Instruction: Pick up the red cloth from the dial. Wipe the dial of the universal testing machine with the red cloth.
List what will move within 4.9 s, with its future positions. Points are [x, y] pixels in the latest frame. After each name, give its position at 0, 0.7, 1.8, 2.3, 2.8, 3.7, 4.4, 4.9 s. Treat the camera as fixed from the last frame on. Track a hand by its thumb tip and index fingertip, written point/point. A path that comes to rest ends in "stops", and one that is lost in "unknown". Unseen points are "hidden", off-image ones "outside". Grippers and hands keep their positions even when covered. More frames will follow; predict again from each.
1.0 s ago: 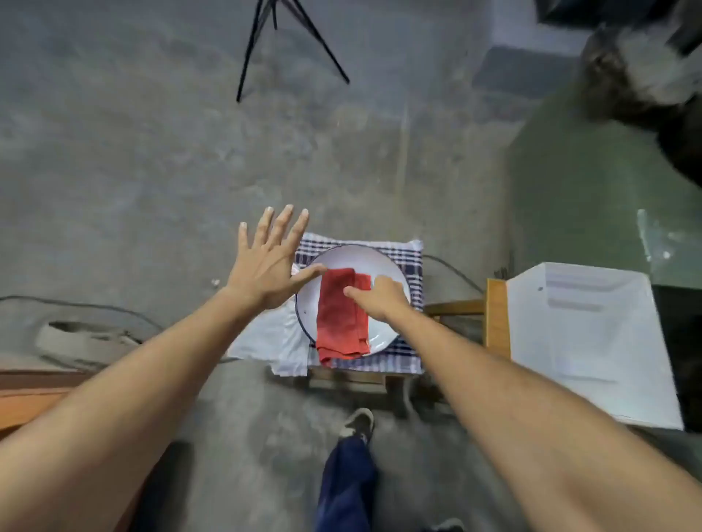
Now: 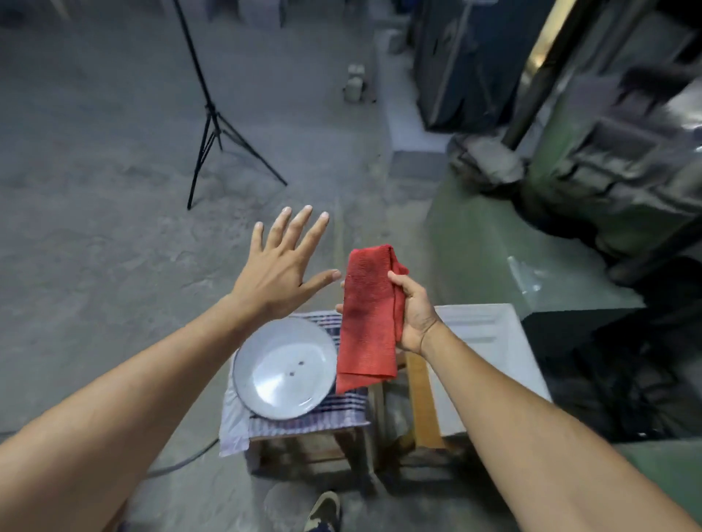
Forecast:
red cloth: [370, 318] outside hidden hidden hidden hidden hidden hidden
left hand: [338, 268]/[322, 211] outside unknown

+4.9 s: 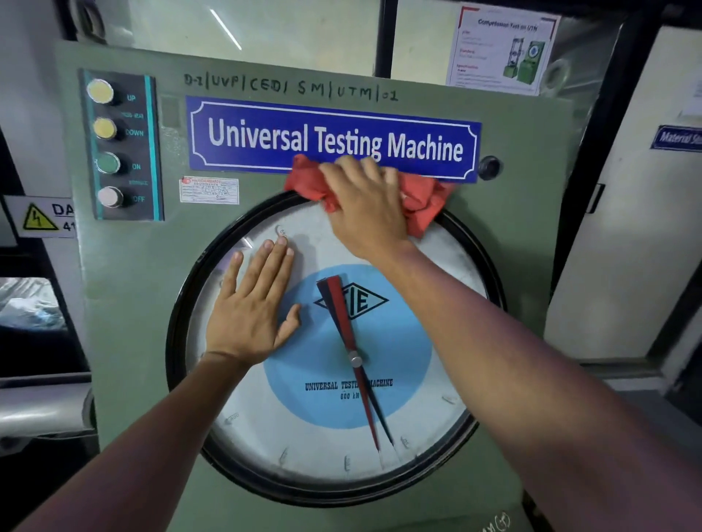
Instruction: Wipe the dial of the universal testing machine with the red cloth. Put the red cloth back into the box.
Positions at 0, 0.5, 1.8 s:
red cloth: [371, 192] [495, 305] outside
right hand: [327, 200]/[328, 169] [493, 290]/[505, 292] outside

